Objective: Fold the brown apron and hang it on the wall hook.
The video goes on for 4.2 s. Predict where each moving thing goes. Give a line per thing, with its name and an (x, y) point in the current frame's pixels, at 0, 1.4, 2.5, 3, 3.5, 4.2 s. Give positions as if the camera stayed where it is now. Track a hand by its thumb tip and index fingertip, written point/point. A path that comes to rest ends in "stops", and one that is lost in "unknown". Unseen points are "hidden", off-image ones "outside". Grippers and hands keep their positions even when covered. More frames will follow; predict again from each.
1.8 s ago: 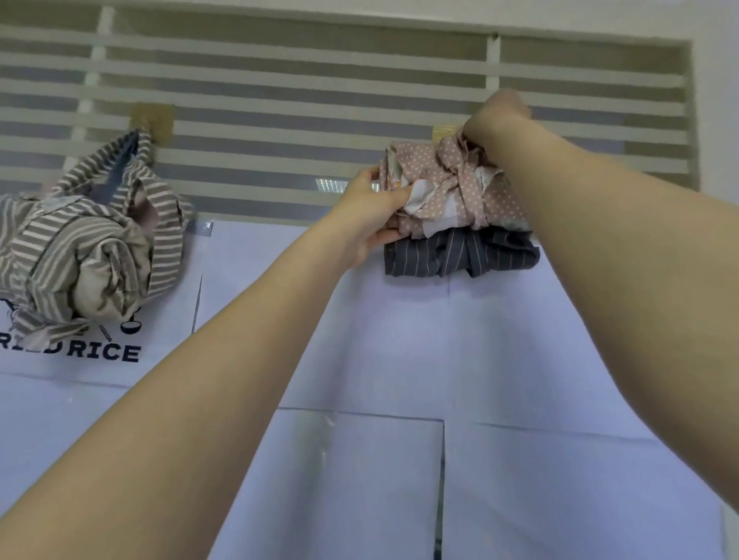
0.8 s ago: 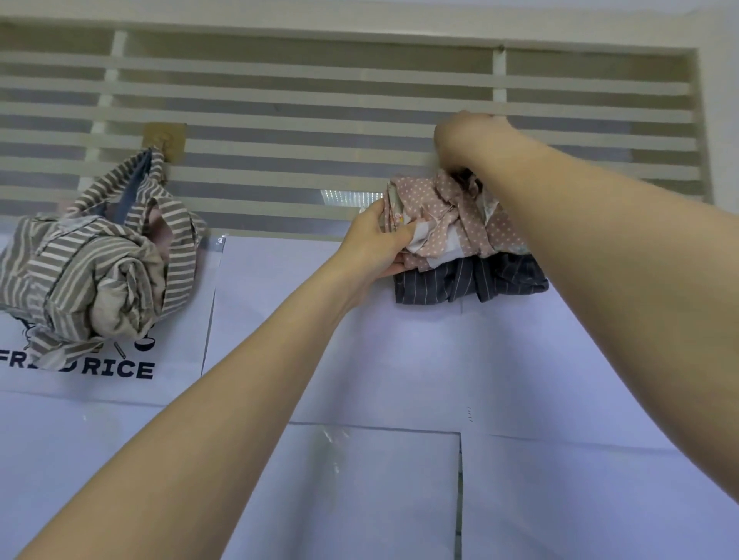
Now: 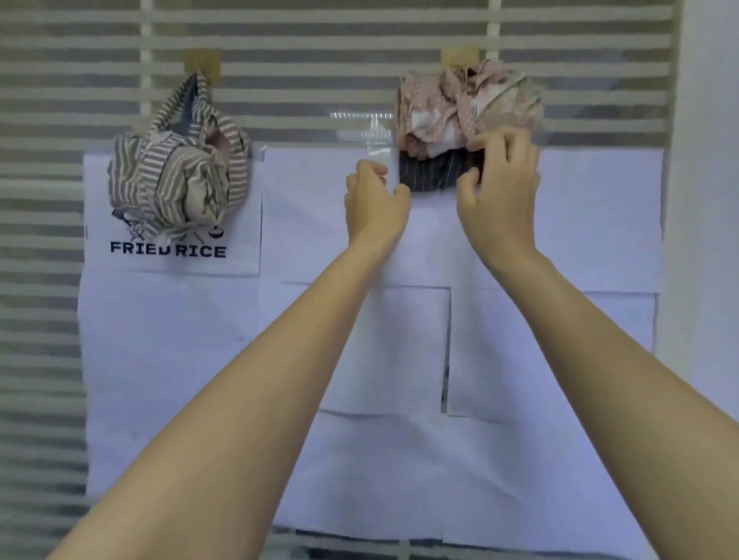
left hand: (396, 186)/(385, 171) outside outside outside/(177, 549) outside (60, 449)/outside
right hand: (479, 174)/(475, 150) outside outside/(195, 81) outside (345, 449)/(366, 440) outside

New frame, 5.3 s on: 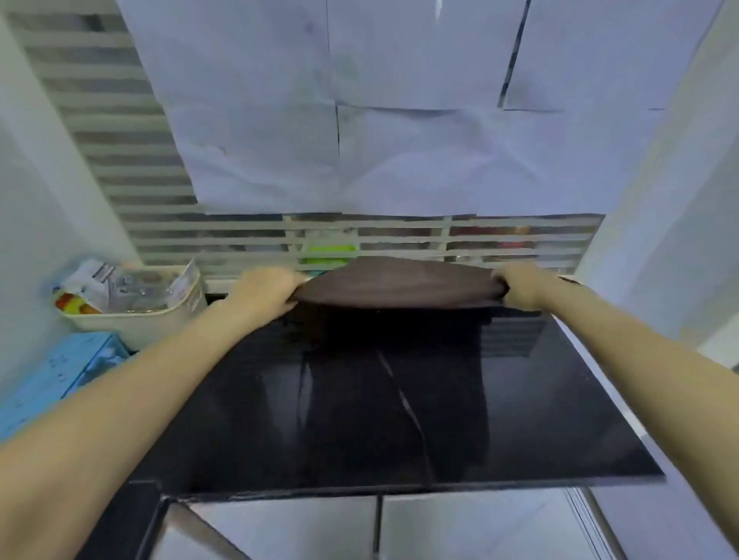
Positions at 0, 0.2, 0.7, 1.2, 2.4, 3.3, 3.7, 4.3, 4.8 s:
brown apron: (398, 286) (400, 342) (409, 372) (410, 365) (449, 85) (421, 362) (410, 385) (411, 380) (399, 359)
left hand: (296, 297)/(296, 289) (300, 394)/(305, 381) (324, 416)/(321, 415) (340, 367)/(336, 366) outside (367, 276)/(366, 257) (358, 389)/(377, 379) (357, 469)/(356, 460) (357, 376)/(350, 390)
right hand: (508, 297)/(502, 296) (492, 377)/(482, 377) (515, 401)/(510, 403) (486, 344)/(482, 342) outside (470, 296)/(465, 260) (433, 370)/(424, 369) (421, 515)/(402, 436) (489, 371)/(487, 367)

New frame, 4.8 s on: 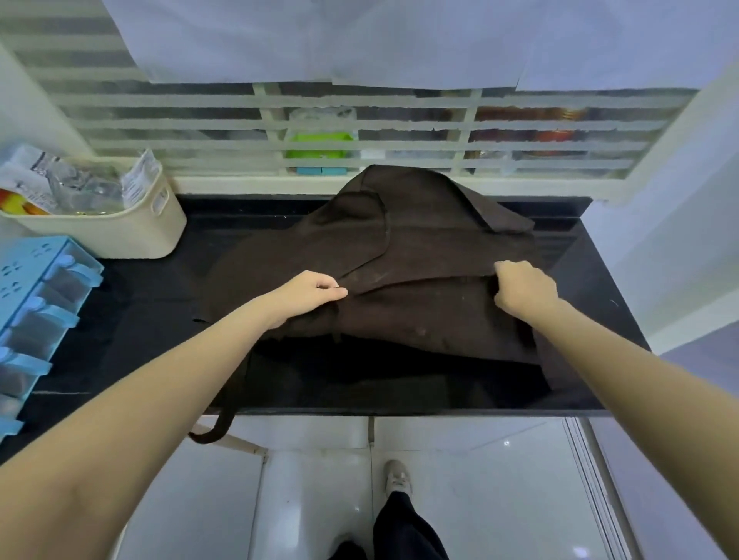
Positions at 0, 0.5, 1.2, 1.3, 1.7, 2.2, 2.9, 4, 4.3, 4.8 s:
brown apron: (398, 271) (396, 270) (389, 252) (395, 255) (397, 259) (388, 264) (403, 282) (400, 287) (409, 285) (422, 293)
left hand: (347, 290)/(339, 305) (336, 302)/(330, 284) (369, 252)/(369, 291) (372, 253)/(362, 282) (352, 264)/(356, 306) (352, 307)/(361, 282) (342, 332)/(340, 287) (277, 271)/(285, 278) (152, 247)/(132, 254) (304, 305)/(309, 264)
right hand: (506, 289)/(503, 283) (497, 280)/(491, 277) (394, 273)/(396, 272) (345, 296)/(340, 294) (419, 250)/(415, 269) (444, 304)/(443, 277) (417, 331)/(397, 282) (293, 267)/(288, 266) (305, 251)/(303, 244) (368, 278)/(361, 262)

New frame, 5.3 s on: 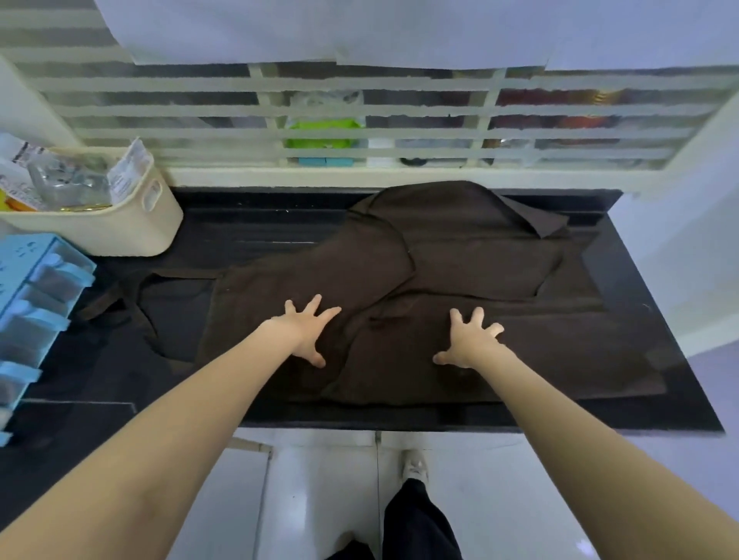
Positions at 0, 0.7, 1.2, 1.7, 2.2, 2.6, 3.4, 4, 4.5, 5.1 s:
brown apron: (416, 306) (403, 303) (404, 303) (411, 284) (422, 294) (426, 293) (401, 324) (403, 319) (420, 308) (420, 308)
left hand: (324, 363)/(336, 306) (382, 327)/(382, 310) (397, 286)/(395, 283) (381, 228)/(383, 233) (386, 228)/(391, 223) (367, 224)/(370, 197) (361, 310)/(359, 297) (350, 299)/(356, 288) (440, 278)/(429, 236) (444, 303)/(436, 251)
right hand: (432, 357)/(455, 307) (478, 306)/(492, 282) (394, 245)/(407, 254) (396, 206)/(388, 216) (483, 232)/(487, 231) (498, 204)/(491, 188) (542, 306)/(528, 293) (527, 305)/(516, 299) (452, 253)/(451, 225) (511, 262)/(522, 239)

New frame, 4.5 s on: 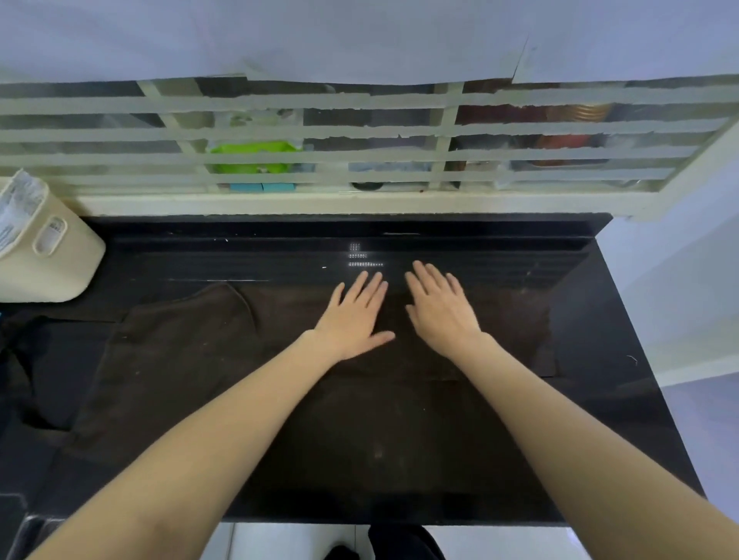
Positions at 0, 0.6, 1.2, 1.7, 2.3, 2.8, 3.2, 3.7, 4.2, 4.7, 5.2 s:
brown apron: (346, 387) (346, 387) (346, 387) (344, 392) (347, 380) (358, 368) (359, 365) (359, 411) (356, 372) (360, 369) (364, 384)
left hand: (393, 330)/(384, 277) (400, 356)/(395, 291) (350, 363)/(356, 337) (294, 393)/(284, 404) (306, 309)/(307, 283) (304, 278)/(301, 271) (289, 300)/(285, 298) (303, 464)/(296, 462) (286, 391)/(292, 358) (290, 414)/(294, 392) (296, 421)/(312, 409)
right hand: (408, 300)/(408, 264) (481, 304)/(495, 275) (446, 350)/(450, 313) (377, 368)/(387, 327) (457, 308)/(447, 266) (488, 287)/(480, 279) (519, 300)/(506, 296) (533, 398)/(524, 378) (480, 416)/(465, 379) (502, 388)/(488, 364) (436, 423)/(422, 403)

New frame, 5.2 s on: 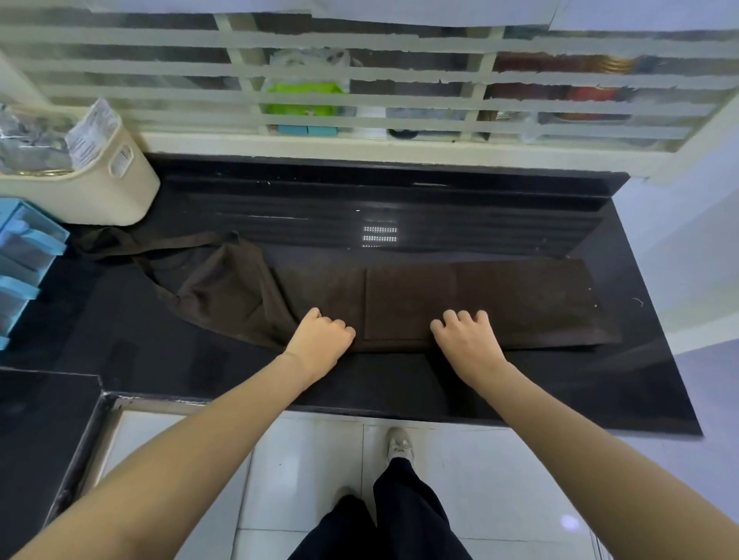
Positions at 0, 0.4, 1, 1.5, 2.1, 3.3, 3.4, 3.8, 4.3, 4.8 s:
brown apron: (393, 306) (387, 316) (394, 312) (385, 311) (382, 312) (369, 299) (365, 301) (365, 309) (312, 290) (313, 294)
left hand: (331, 333)/(344, 327) (349, 357)/(346, 355) (241, 231)/(225, 244) (206, 219)/(209, 214) (203, 273)/(204, 269) (184, 260)/(175, 240) (249, 285)/(247, 276) (276, 344)/(277, 333) (207, 314)/(215, 286) (307, 331)/(319, 313)
right hand: (456, 341)/(443, 326) (398, 291)/(394, 280) (332, 348)/(320, 277) (336, 348)/(322, 275) (332, 348)/(318, 275) (316, 336)/(302, 271) (288, 322)/(284, 290) (296, 347)/(297, 340) (374, 370)/(356, 331) (376, 353)/(374, 333)

